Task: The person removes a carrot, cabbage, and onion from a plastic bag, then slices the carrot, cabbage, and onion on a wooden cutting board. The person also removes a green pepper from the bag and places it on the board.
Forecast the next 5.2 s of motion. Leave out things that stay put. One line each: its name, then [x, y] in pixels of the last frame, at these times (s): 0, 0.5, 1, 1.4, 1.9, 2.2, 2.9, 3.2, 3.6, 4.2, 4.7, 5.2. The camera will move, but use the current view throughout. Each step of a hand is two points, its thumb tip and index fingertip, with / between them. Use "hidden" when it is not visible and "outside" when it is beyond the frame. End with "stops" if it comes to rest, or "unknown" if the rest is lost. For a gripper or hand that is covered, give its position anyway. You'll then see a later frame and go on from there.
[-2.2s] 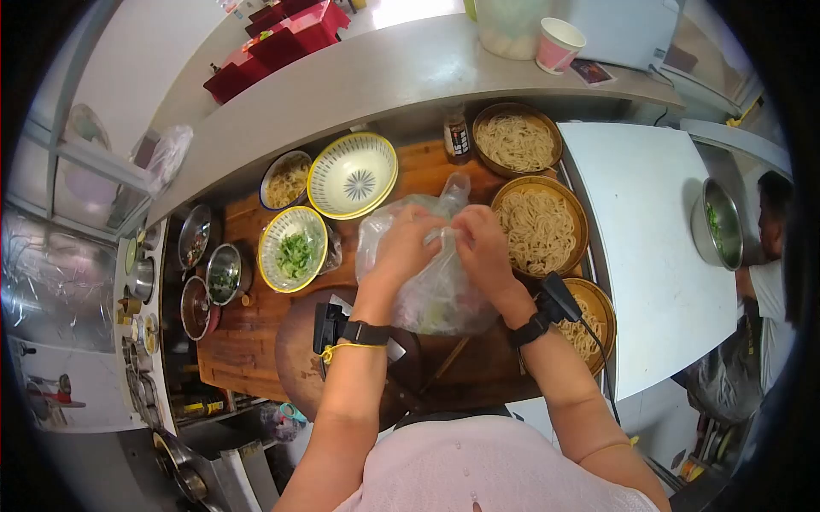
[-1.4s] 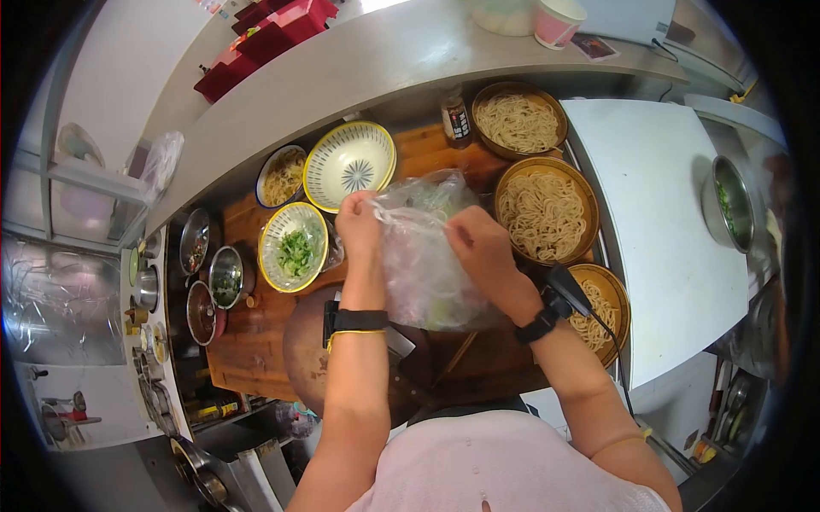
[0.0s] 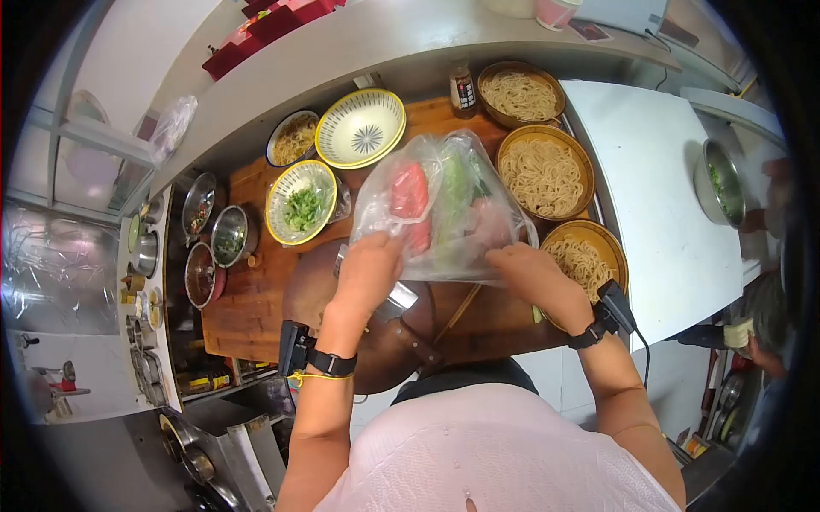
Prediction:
carrot: hidden hidden hidden hidden hidden hidden [397, 351] [315, 348] [313, 335] [318, 352] stops
cleaver with wooden handle: [397, 297] [397, 297] [397, 297] [397, 297] [397, 297] [397, 297] [397, 297] [397, 297] [378, 280] [316, 342] [308, 361] [304, 346]
left hand: [394, 257]/[391, 249] [367, 271]/[371, 251] [353, 311]/[358, 295] [389, 321]/[389, 303] [358, 316]/[367, 311] [392, 337]/[400, 329] [368, 371]/[363, 347] [288, 352]/[300, 344] [297, 344]/[308, 336] [311, 368]/[306, 358] [316, 354]/[312, 346] [316, 354]/[312, 347]
right hand: [507, 268]/[490, 256] [479, 298]/[465, 286] [414, 268]/[412, 249] [455, 292]/[431, 273] [406, 278]/[395, 269] [374, 242]/[373, 230] [384, 320]/[371, 341] [320, 357]/[318, 368] [411, 345]/[405, 315] [348, 380]/[345, 367] [346, 390]/[336, 378] [335, 370]/[331, 364]

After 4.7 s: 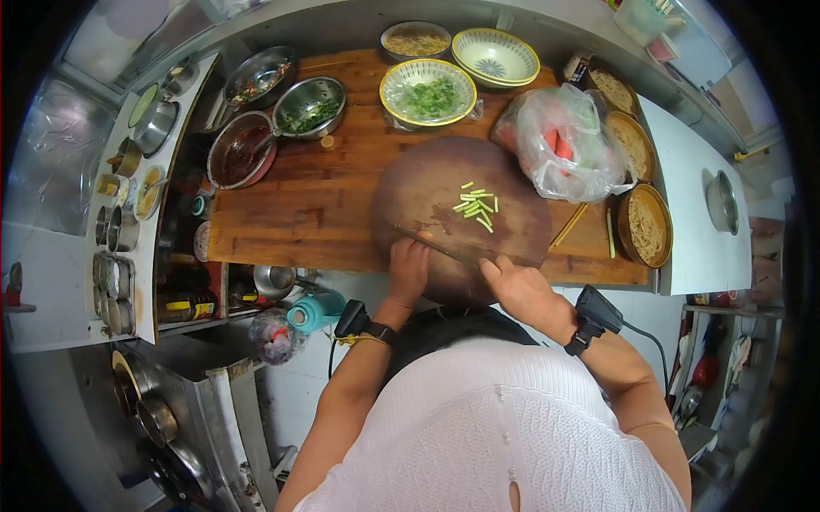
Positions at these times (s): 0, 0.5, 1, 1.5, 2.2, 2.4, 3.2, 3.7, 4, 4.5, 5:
carrot: [422, 248] [421, 251] [420, 254] [420, 254] [459, 248] [460, 249] [463, 237] stops
cleaver with wooden handle: [442, 248] [423, 235] [490, 221] [491, 233] [463, 236] [460, 235] [455, 215] [460, 211] [461, 224] [445, 218] [451, 219]
small round carrot end: hidden hidden [435, 208] [391, 209] [337, 211] stops
left hand: [428, 251]/[426, 239] [426, 251]/[425, 241] [431, 210]/[429, 195] [369, 213]/[360, 204] [461, 255]/[465, 246] [461, 253]/[465, 244] [466, 256]/[466, 239] [464, 245]/[466, 237] [459, 242]/[460, 233] stops
right hand: [500, 282]/[491, 267] [471, 265]/[468, 256] [527, 273]/[534, 262] [527, 277]/[534, 268] [513, 275]/[515, 264] [520, 275]/[517, 266] [501, 255]/[503, 241] [510, 253]/[514, 241] [507, 260]/[513, 252] [493, 257]/[490, 248] [495, 259]/[500, 249]

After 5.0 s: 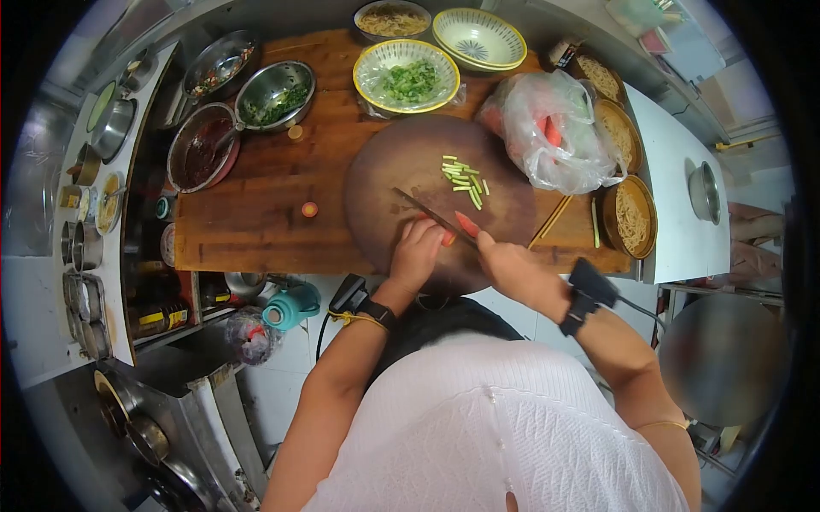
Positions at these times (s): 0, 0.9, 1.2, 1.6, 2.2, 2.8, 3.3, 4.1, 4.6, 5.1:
cleaver with wooden handle: [436, 216] [422, 210] [439, 224] [420, 210] [419, 213] [421, 216] [429, 222] [424, 218] [435, 223] [447, 227]
right hand: [485, 260]/[490, 249] [478, 255]/[477, 244] [492, 266]/[494, 253] [478, 257]/[475, 248] [475, 255]/[473, 246] [474, 263]/[473, 253] [484, 264]/[484, 253] [479, 261]/[479, 251] [486, 266]/[483, 248] [472, 258]/[474, 252]

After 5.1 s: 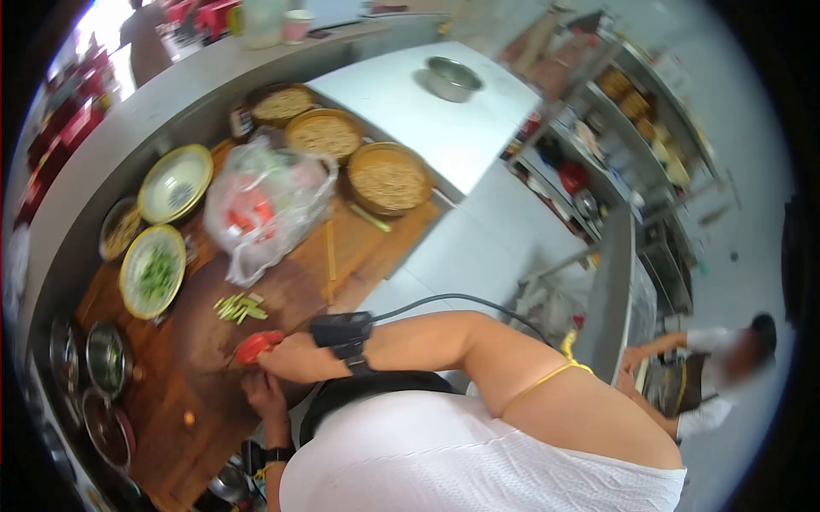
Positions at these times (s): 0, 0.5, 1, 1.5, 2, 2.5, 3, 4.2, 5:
cleaver with wooden handle: [241, 366] [232, 364] [220, 346] [249, 315] [250, 324] [231, 338] [228, 343] [223, 354] [219, 352]
left hand: [268, 373]/[261, 366] [271, 366]/[257, 352] [272, 369]/[264, 363] [281, 341]/[252, 328] [272, 338]/[255, 327] [263, 361]/[254, 352] [261, 358]/[253, 345] [255, 359]/[248, 353] [259, 362]/[252, 357]
right hand: [276, 366]/[276, 360] [273, 373]/[261, 361] [283, 349]/[277, 336] [305, 327]/[303, 314] [310, 326]/[306, 314] [283, 332]/[278, 321] [280, 331]/[275, 327] [273, 342]/[265, 335] [269, 345]/[263, 336]

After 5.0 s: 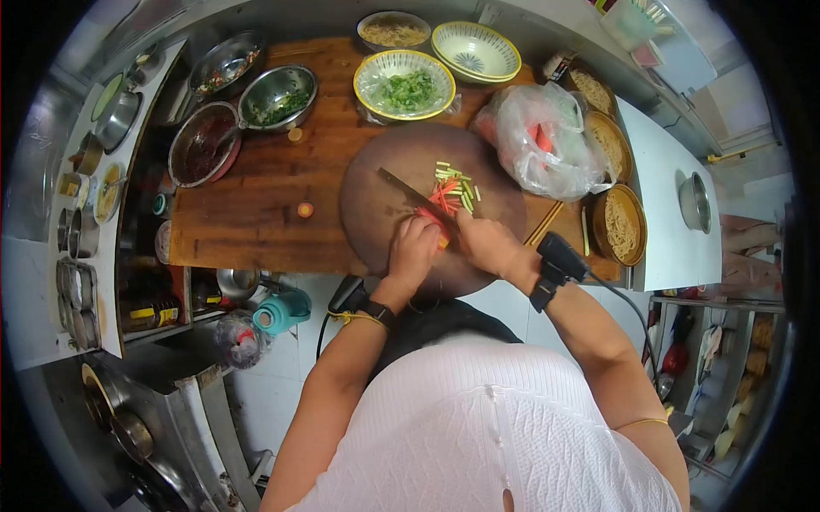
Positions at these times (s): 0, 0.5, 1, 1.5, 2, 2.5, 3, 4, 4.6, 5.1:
cleaver with wooden handle: [418, 197] [419, 201] [418, 204] [420, 203] [419, 209] [426, 215] [420, 211] [418, 212] [416, 211] [410, 216]
left hand: [435, 238]/[437, 229] [435, 239]/[436, 231] [435, 239]/[435, 232] [434, 238]/[432, 232] [429, 241]/[428, 228] [426, 241]/[428, 233] [426, 239]/[427, 231] [414, 237]/[415, 228] stops
right hand: [468, 237]/[469, 226] [466, 245]/[466, 236] [463, 249]/[464, 239] [462, 248]/[463, 234] [462, 254]/[462, 236] [473, 263]/[475, 250] [466, 260]/[467, 248] [461, 255]/[465, 242] [461, 257]/[463, 245] [453, 267]/[457, 256]

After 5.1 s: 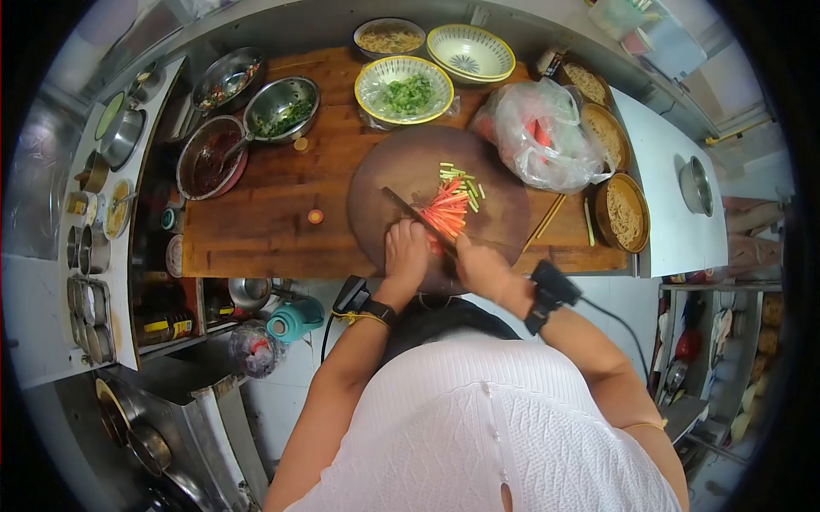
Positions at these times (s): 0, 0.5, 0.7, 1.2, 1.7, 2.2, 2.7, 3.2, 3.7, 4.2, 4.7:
carrot: [442, 216] [444, 218] [445, 216] [444, 216] [442, 218] [442, 217] [443, 218] [442, 218] [444, 219] [462, 212] [462, 213]
cleaver with wooden handle: [418, 216] [426, 224] [422, 221] [423, 224] [419, 226] [420, 228] [418, 227] [420, 230] [418, 226] [443, 210] [455, 227]
left hand: [423, 237]/[419, 230] [429, 256]/[432, 247] [429, 254]/[433, 245] [430, 255]/[431, 245] [426, 256]/[428, 249] [424, 260]/[428, 251] [424, 260]/[428, 252] [425, 259]/[425, 253] [426, 259]/[428, 254] [424, 240]/[421, 230] [478, 256]/[481, 228]
right hand: [462, 264]/[465, 253] [471, 269]/[473, 256] [469, 266]/[471, 254] [468, 266]/[469, 252] [463, 272]/[465, 260] [460, 275]/[462, 264] [457, 279]/[461, 268] [456, 279]/[462, 268] [455, 280]/[460, 266] [500, 254]/[501, 242] [518, 257]/[516, 253]

